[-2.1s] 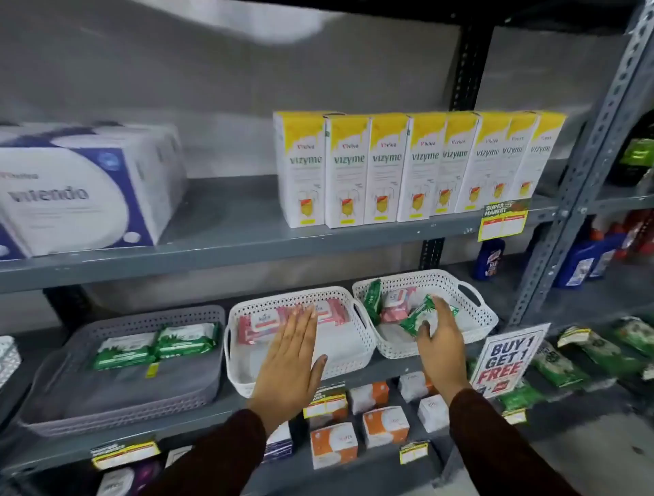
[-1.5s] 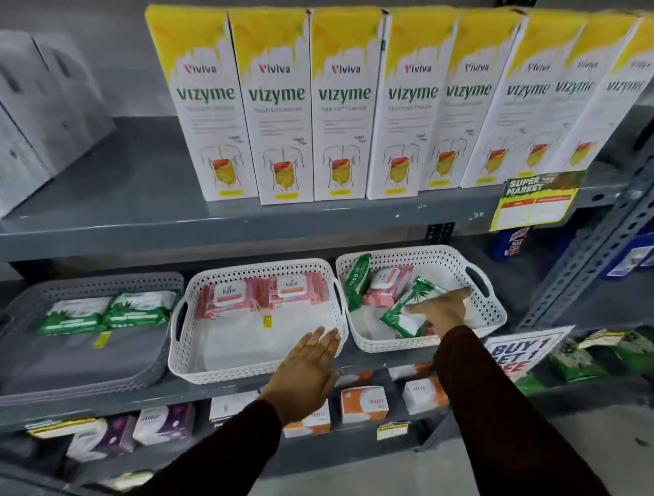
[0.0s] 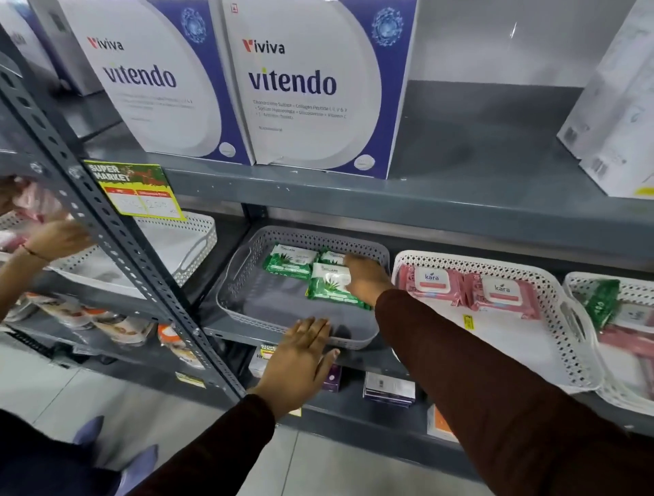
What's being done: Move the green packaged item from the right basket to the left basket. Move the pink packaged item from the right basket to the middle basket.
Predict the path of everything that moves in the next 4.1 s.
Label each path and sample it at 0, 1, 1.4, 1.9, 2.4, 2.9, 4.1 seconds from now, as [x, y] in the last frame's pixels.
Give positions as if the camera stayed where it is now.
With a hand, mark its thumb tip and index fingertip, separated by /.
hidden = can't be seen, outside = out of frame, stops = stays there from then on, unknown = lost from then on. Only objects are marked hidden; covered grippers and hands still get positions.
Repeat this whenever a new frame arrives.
green wipes pack: [333, 285] [347, 290] stops
pink Kara wipes pack: hidden outside outside [517, 300] [517, 321] stops
pink Kara wipes pack: [632, 327] [632, 327] [632, 327] [632, 327] outside [652, 352] [443, 307]
green wipes pack: [600, 303] [600, 303] [600, 303] [600, 303] [600, 303] [600, 303] [616, 299]
left hand: [333, 351]/[326, 324] [546, 415]/[535, 372] [540, 412]/[532, 370] [527, 407]/[519, 366] [541, 411]/[527, 366] [511, 404]/[499, 364] [484, 397]/[464, 354]
right hand: [358, 281]/[349, 260] outside outside [527, 329]/[537, 304] [641, 347]/outside [653, 367]/outside [605, 310]/[603, 313]

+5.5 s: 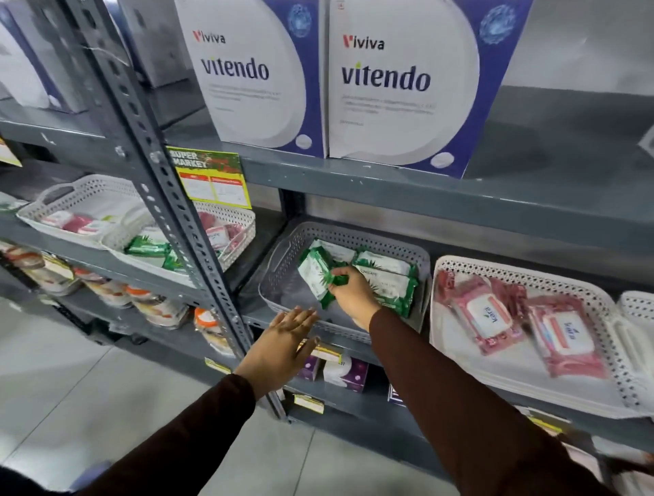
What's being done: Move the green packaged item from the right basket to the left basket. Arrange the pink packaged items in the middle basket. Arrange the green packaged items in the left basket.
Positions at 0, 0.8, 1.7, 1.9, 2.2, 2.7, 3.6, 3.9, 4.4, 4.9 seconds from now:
green wipes pack: [388, 289] [388, 289] [388, 289] [388, 289] [388, 289] [388, 289] [375, 295] [373, 295] [374, 292] [370, 291]
pink Kara wipes pack: [563, 335] [558, 335] [548, 349] [550, 363] [546, 347] [553, 347] stops
pink Kara wipes pack: [485, 315] [485, 315] [489, 343] [492, 352] [492, 333] [498, 334] [473, 327] stops
green wipes pack: [319, 274] [325, 279] [325, 279] [325, 279] [325, 279] [325, 279] [323, 280] [324, 289] [324, 279] [321, 277]
left hand: [316, 336]/[315, 307] [483, 351]/[467, 366] [487, 360]/[489, 331] [473, 347]/[500, 326] [474, 334]/[498, 310] [496, 336]/[494, 319] [322, 259]/[308, 273] [337, 276]/[308, 262] [306, 287]/[338, 263] [332, 292]/[338, 267]
right hand: [332, 284]/[331, 273] [571, 345]/[590, 331] [570, 367]/[554, 326] [592, 375]/[548, 338] [596, 367]/[556, 328] [575, 370]/[552, 336] [383, 310]/[365, 285] [385, 314]/[362, 287] [384, 316]/[369, 279] [352, 307]/[365, 279]

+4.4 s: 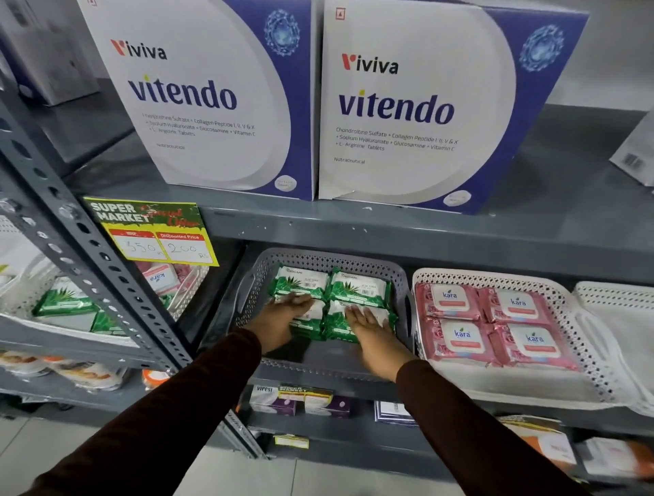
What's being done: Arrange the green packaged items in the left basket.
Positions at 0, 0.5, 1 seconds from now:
green wipes pack: [357, 320] [353, 321] [368, 332]
left hand: [281, 326]/[313, 294] [311, 328]/[313, 297] [474, 378]/[458, 371]
right hand: [370, 344]/[348, 306] [337, 342]/[344, 306] [519, 367]/[519, 361]

